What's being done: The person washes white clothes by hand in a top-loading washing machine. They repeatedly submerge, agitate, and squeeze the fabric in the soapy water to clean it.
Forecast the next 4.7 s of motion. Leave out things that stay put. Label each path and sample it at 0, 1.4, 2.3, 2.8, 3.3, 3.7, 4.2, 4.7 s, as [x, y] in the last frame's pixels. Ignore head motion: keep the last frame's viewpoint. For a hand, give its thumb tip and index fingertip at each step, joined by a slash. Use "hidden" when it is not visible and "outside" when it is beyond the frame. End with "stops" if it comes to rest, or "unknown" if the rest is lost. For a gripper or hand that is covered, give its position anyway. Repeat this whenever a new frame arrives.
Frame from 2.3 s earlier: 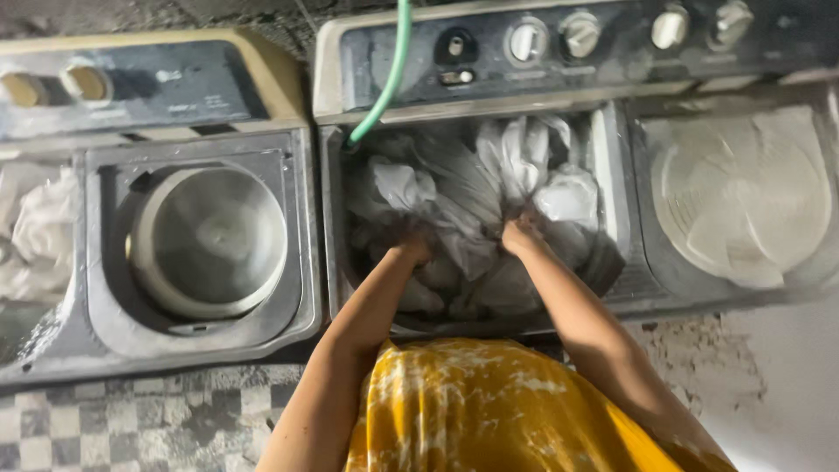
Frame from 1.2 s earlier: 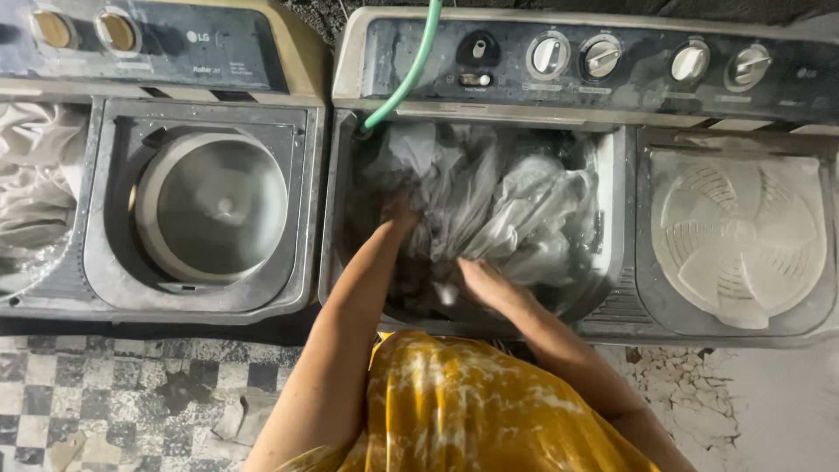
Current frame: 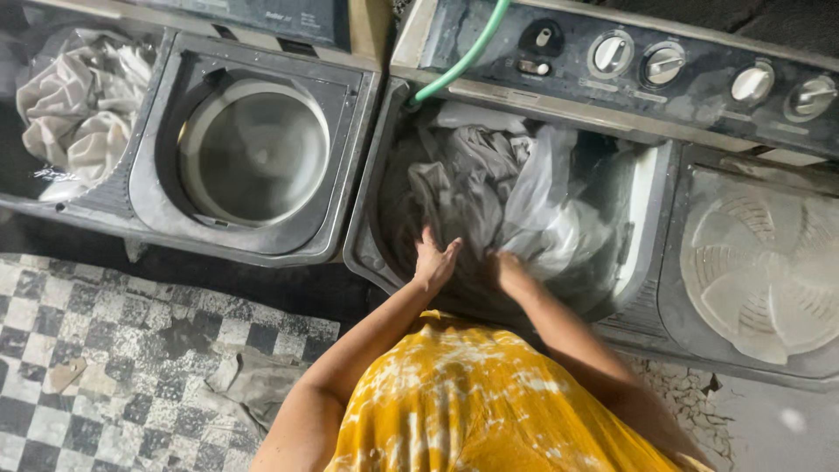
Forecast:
bundle of wet white clothes: [505, 203] [499, 190] [484, 195] [481, 203] [483, 191] [483, 200] [488, 195] [500, 209]
left hand: [460, 241]/[426, 224] [449, 234]/[437, 201] [447, 232]/[436, 205] [443, 231]/[433, 204] [444, 233]/[439, 216] [447, 233]/[438, 213] [440, 217]/[436, 191] [460, 192]/[468, 137]
right hand: [486, 264]/[486, 264] [465, 212]/[477, 208] [458, 275]/[467, 272] [492, 217]/[509, 171] [459, 259]/[460, 257] [466, 212]/[478, 157] [476, 259]/[476, 245] [523, 281]/[545, 273]

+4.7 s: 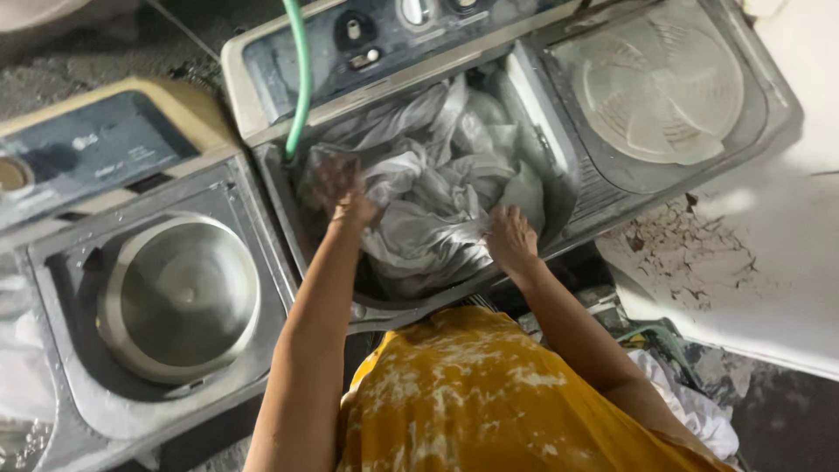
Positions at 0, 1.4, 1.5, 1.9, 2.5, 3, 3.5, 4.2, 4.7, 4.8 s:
bundle of wet white clothes: [426, 190] [438, 177] [443, 177] [429, 180] [442, 166] [434, 167] [438, 166] [434, 173] stops
left hand: [385, 201]/[356, 154] [487, 223]/[482, 217] [468, 213]/[461, 208] [408, 201]/[393, 185] [392, 212]/[377, 207] [474, 237]/[464, 237] [412, 192]/[407, 190] [434, 221]/[408, 225] [453, 185]/[434, 200] [451, 181]/[433, 193]
right hand: [487, 231]/[498, 211] [463, 153]/[481, 113] [462, 145]/[486, 99] [453, 146]/[455, 143] [443, 194]/[462, 151] [420, 166]/[425, 132] [467, 221]/[467, 213] [440, 181]/[435, 162] [476, 145]/[461, 123] [485, 141]/[471, 111]

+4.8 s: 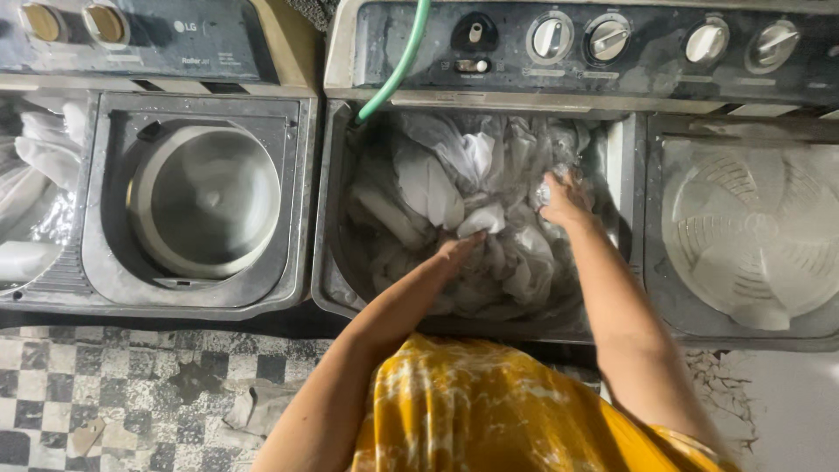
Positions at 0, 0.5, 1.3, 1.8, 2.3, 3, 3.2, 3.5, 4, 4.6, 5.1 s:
bundle of wet white clothes: [472, 212] [475, 214] [476, 221] [483, 227] [474, 225] [484, 221] [499, 224] [486, 214] [482, 216] [497, 217] [488, 225]
white wash timer knob: [549, 38] [549, 38] [542, 48] [545, 62] stops
left hand: [488, 230]/[468, 228] [454, 236]/[441, 220] [445, 253]/[423, 224] [452, 261]/[431, 228] [447, 252]/[440, 238] [444, 257]/[428, 234] [464, 280]/[452, 265] [485, 287]/[484, 282] [428, 240]/[421, 222] [469, 274]/[466, 261] [346, 286]/[339, 286]
right hand: [543, 209]/[546, 173] [521, 265]/[520, 259] [557, 20]/[570, 46] [539, 188]/[569, 188] [555, 221]/[565, 208] [493, 278]/[533, 241] [481, 240]/[517, 233] [489, 204]/[511, 191] [481, 260]/[484, 254] [496, 250]/[519, 226] [436, 252]/[460, 241]

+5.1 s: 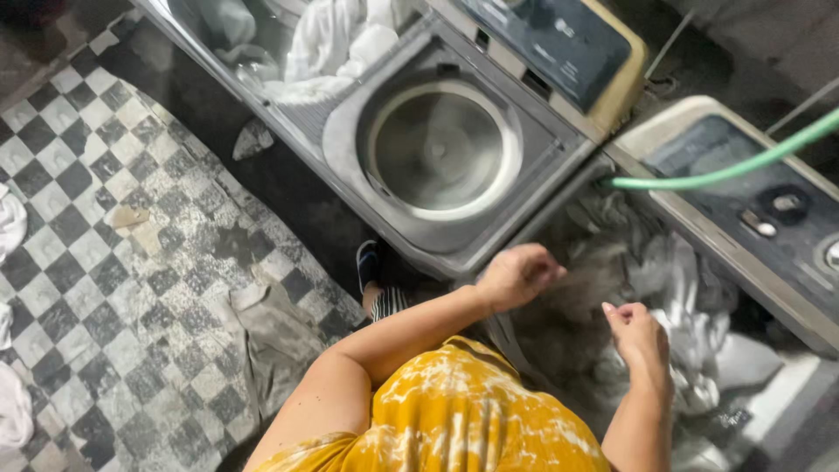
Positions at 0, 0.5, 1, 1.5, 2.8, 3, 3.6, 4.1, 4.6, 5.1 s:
left hand: [562, 276]/[553, 272] [430, 72]/[420, 83] outside outside outside [421, 45]/outside [456, 209]/[468, 161] [459, 206]/[462, 159] [460, 208]/[468, 163] [454, 212]/[467, 168]
right hand: [606, 305]/[623, 312] [443, 226]/[456, 213] [397, 201]/[413, 178] [386, 162]/[403, 140] [381, 133]/[404, 120] [389, 137]/[405, 124] [460, 215]/[470, 222] [452, 210]/[460, 228] [453, 212]/[455, 223] [448, 212]/[446, 223]

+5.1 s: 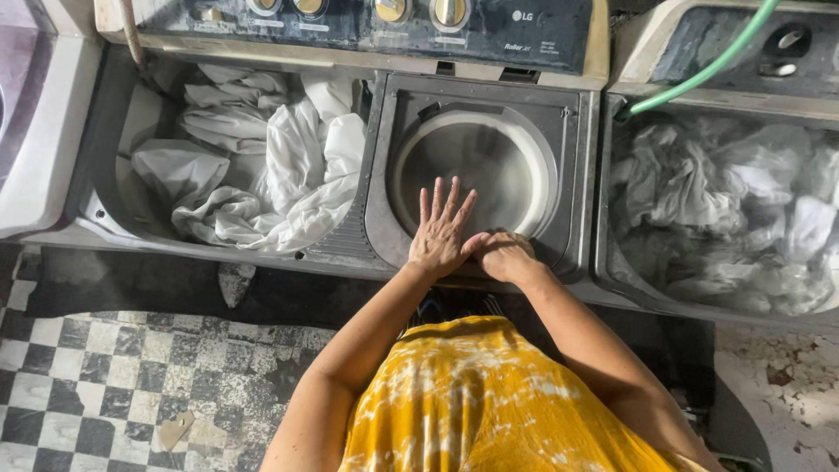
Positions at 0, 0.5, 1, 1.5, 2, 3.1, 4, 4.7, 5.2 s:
right hand: [475, 238]/[474, 247] [477, 242]/[483, 248] [472, 247]/[481, 249] [472, 249]/[480, 252] [471, 251]/[476, 253] [464, 247]/[472, 251] stops

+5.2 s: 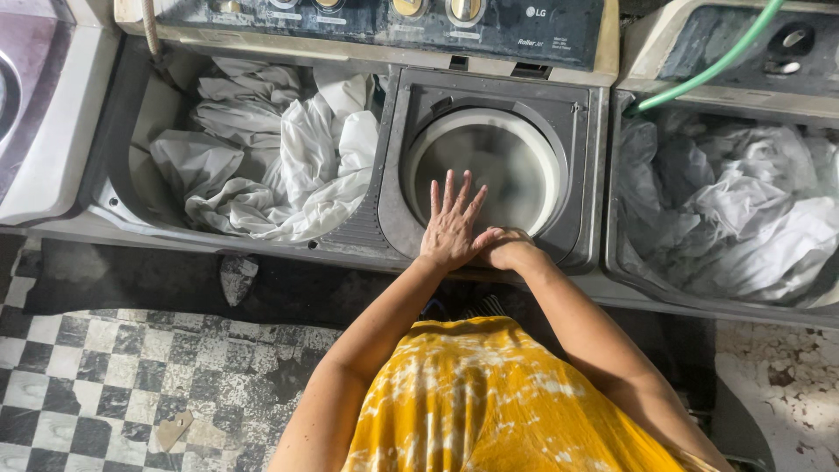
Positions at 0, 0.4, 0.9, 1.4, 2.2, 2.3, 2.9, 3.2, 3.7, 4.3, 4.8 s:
bundle of wet white clothes: [732, 210] [732, 210] [732, 210] [732, 210] [690, 207] [684, 207] [739, 169] [728, 167] [700, 178] [734, 169] [702, 176]
left hand: [500, 233]/[482, 185] [499, 232]/[481, 181] [500, 233]/[481, 180] [495, 229]/[476, 179] [636, 254]/[630, 202] [635, 246]/[618, 199] [637, 193]/[618, 220] [617, 162]/[602, 182] [612, 160]/[573, 165] [646, 205]/[624, 227] [589, 152]/[565, 162]
right hand: [474, 246]/[482, 248] [473, 245]/[481, 249] [472, 245]/[480, 247] [484, 234]/[487, 230] [616, 224]/[646, 195] [624, 215]/[649, 193] [681, 211]/[690, 213] [697, 236]/[702, 190] [668, 187]/[676, 167] [671, 223]/[673, 215] [688, 191]/[709, 153]

